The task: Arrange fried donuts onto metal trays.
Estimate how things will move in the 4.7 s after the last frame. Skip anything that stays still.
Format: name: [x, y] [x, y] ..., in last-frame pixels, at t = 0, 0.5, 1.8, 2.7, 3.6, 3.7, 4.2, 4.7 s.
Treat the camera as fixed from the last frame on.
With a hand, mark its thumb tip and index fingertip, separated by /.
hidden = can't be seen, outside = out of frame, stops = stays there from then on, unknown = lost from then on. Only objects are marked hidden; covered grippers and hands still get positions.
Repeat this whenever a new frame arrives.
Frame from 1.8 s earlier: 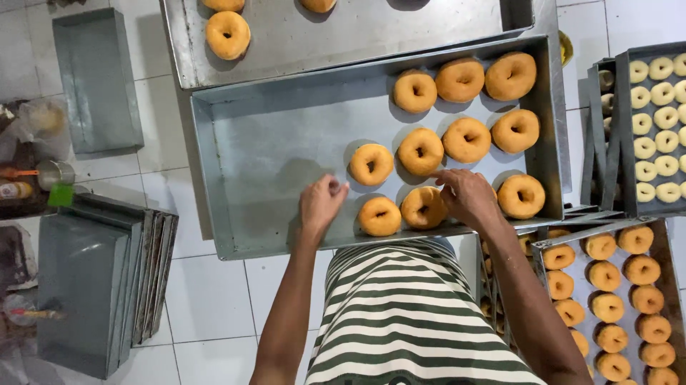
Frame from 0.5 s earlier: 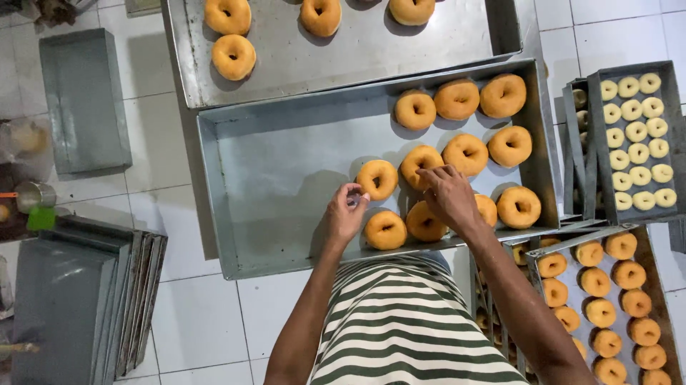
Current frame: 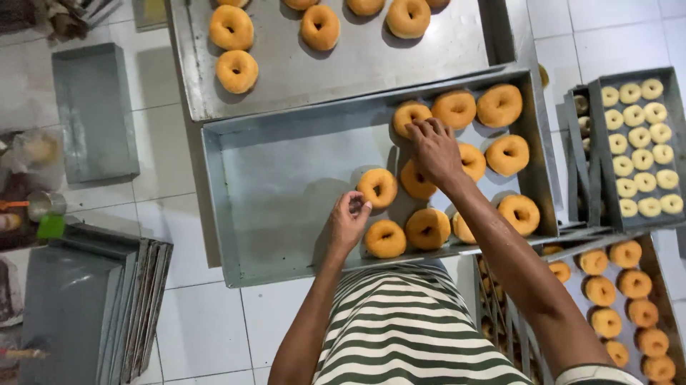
fried ring donut: [408, 17] [408, 17] [395, 70] [386, 62] [362, 138] stops
left hand: [370, 204]/[361, 197] [367, 205]/[358, 198] [375, 98]/[367, 90] [365, 77]/[358, 69] [345, 159]/[339, 157] [348, 161]/[341, 161] [354, 162]/[346, 158] [363, 194]/[356, 200]
right hand: [414, 146]/[407, 128] [411, 149]/[405, 126] [415, 80]/[402, 65] [412, 70]/[396, 51] [383, 136]/[379, 125] [391, 136]/[388, 124] [417, 144]/[411, 132] [427, 144]/[420, 132]

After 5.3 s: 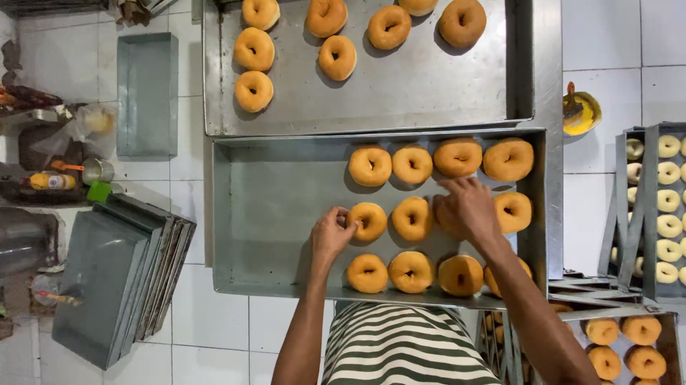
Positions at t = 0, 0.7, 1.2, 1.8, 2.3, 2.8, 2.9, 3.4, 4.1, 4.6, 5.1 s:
fried ring donut: [254, 91] [254, 91] [254, 91] [269, 91] [310, 110] [317, 109] [318, 111] [312, 105] [294, 153] [307, 168] [321, 168]
left hand: [357, 226]/[347, 218] [356, 219]/[338, 205] [303, 203]/[290, 191] [285, 112]/[275, 101] [304, 116]/[298, 104] [309, 113]/[306, 105] [306, 112]/[302, 110] [299, 106]/[297, 104] [288, 164]/[288, 158] [301, 178]/[298, 171] [313, 180]/[311, 172]
right hand: [443, 205]/[440, 187] [392, 192]/[389, 181] [383, 186]/[378, 166] [363, 182]/[360, 168] [352, 143]/[346, 127] [342, 111]/[341, 101] [346, 110]/[345, 101] [343, 105]/[338, 97] [320, 155]/[323, 144] [350, 171]/[346, 156] [391, 180]/[387, 164]

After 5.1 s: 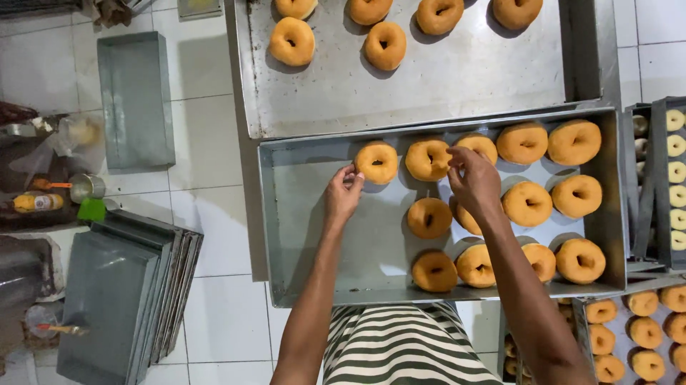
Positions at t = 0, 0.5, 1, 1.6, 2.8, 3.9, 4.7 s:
fried ring donut: [385, 46] [385, 46] [385, 46] [381, 47] [399, 90] [363, 167] [373, 219]
left hand: [360, 177]/[353, 168] [364, 178]/[356, 171] [363, 178]/[355, 172] [353, 187]/[343, 174] [376, 97]/[364, 87] [346, 178]/[331, 156] [355, 223]/[341, 211]
right hand: [453, 170]/[448, 154] [453, 185]/[448, 172] [454, 183]/[450, 173] [404, 81]/[399, 73] [430, 83]/[427, 68] [391, 167]/[387, 146] [422, 223]/[419, 199]

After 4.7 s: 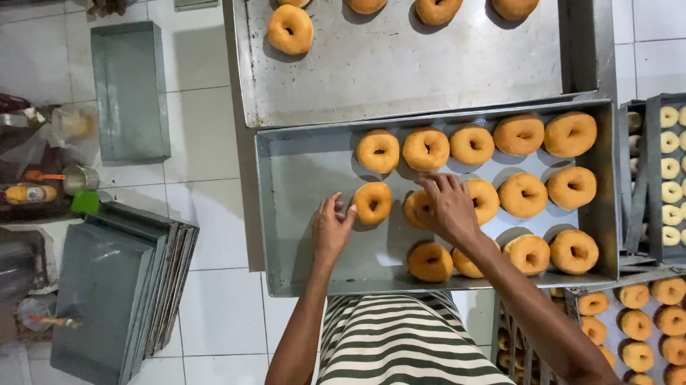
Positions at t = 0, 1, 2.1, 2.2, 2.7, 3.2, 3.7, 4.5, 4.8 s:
fried ring donut: [372, 203] [379, 202] [381, 199] [384, 190] stops
fried ring donut: [437, 7] [437, 7] [437, 7] [437, 7] [437, 7] outside [413, 48] [409, 56] [394, 62]
left hand: [354, 207]/[340, 196] [362, 211]/[356, 213] [365, 209]/[358, 214] [363, 206]/[357, 210] [402, 125]/[396, 117] [401, 110]/[394, 94] [395, 85]/[387, 71] [396, 67]/[387, 64] [377, 72]/[366, 67]
right hand: [420, 207]/[418, 182] [425, 226]/[428, 189] [426, 218]/[430, 183] [440, 206]/[438, 182] [480, 109]/[479, 96] [436, 24]/outside [433, 62]/[419, 59] [434, 57]/[426, 53] [422, 68]/[411, 59]

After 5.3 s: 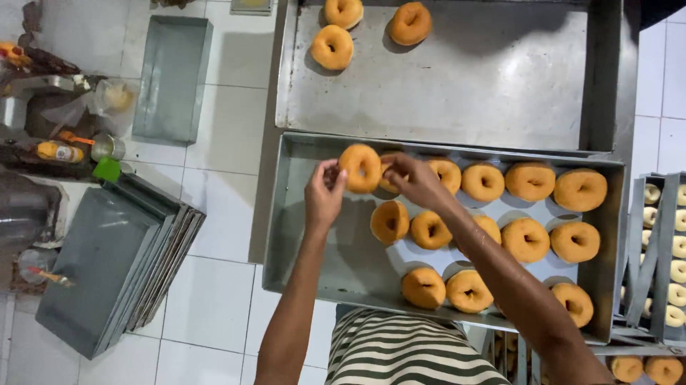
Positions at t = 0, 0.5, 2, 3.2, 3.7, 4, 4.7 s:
fried ring donut: [360, 168] [336, 224] [353, 266] [376, 282] stops
left hand: [345, 174]/[338, 164] [324, 229]/[318, 223] [341, 247]/[339, 248] [357, 273]/[356, 269] [354, 269]/[354, 266] [314, 236]/[313, 225] [275, 224]/[267, 213]
right hand: [388, 176]/[383, 167] [362, 221]/[366, 220] [357, 244]/[360, 240] [382, 268]/[374, 256] [389, 259]/[386, 251] [372, 216]/[380, 215] [352, 94]/[345, 68]

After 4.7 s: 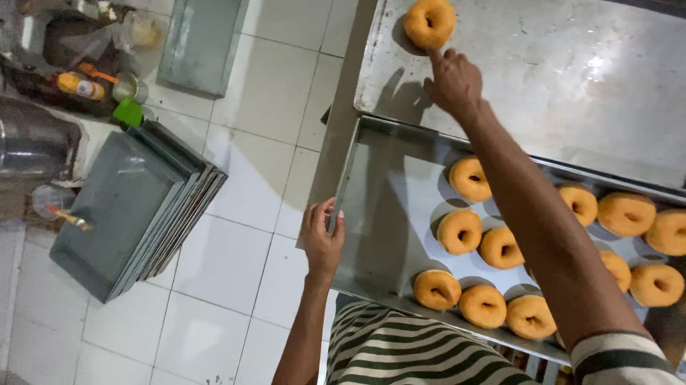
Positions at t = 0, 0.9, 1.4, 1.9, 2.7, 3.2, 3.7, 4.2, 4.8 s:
fried ring donut: [429, 22] [430, 78] [431, 72] [420, 128] [414, 169] [418, 162] stops
left hand: [341, 214]/[334, 201] [405, 91]/[397, 70] [410, 81]/[406, 71] [400, 136]/[392, 118] [394, 185]/[385, 171] [398, 191]/[390, 175] [398, 192]/[392, 175] [399, 195]/[394, 177] [325, 204]/[315, 201]
right hand: [434, 79]/[434, 48] [466, 104]/[456, 77] [462, 82]/[456, 72] [452, 139]/[444, 130] [431, 191]/[439, 171] [446, 203]/[456, 204] [481, 215]/[486, 216] [531, 195]/[546, 180] [523, 168]/[543, 145]

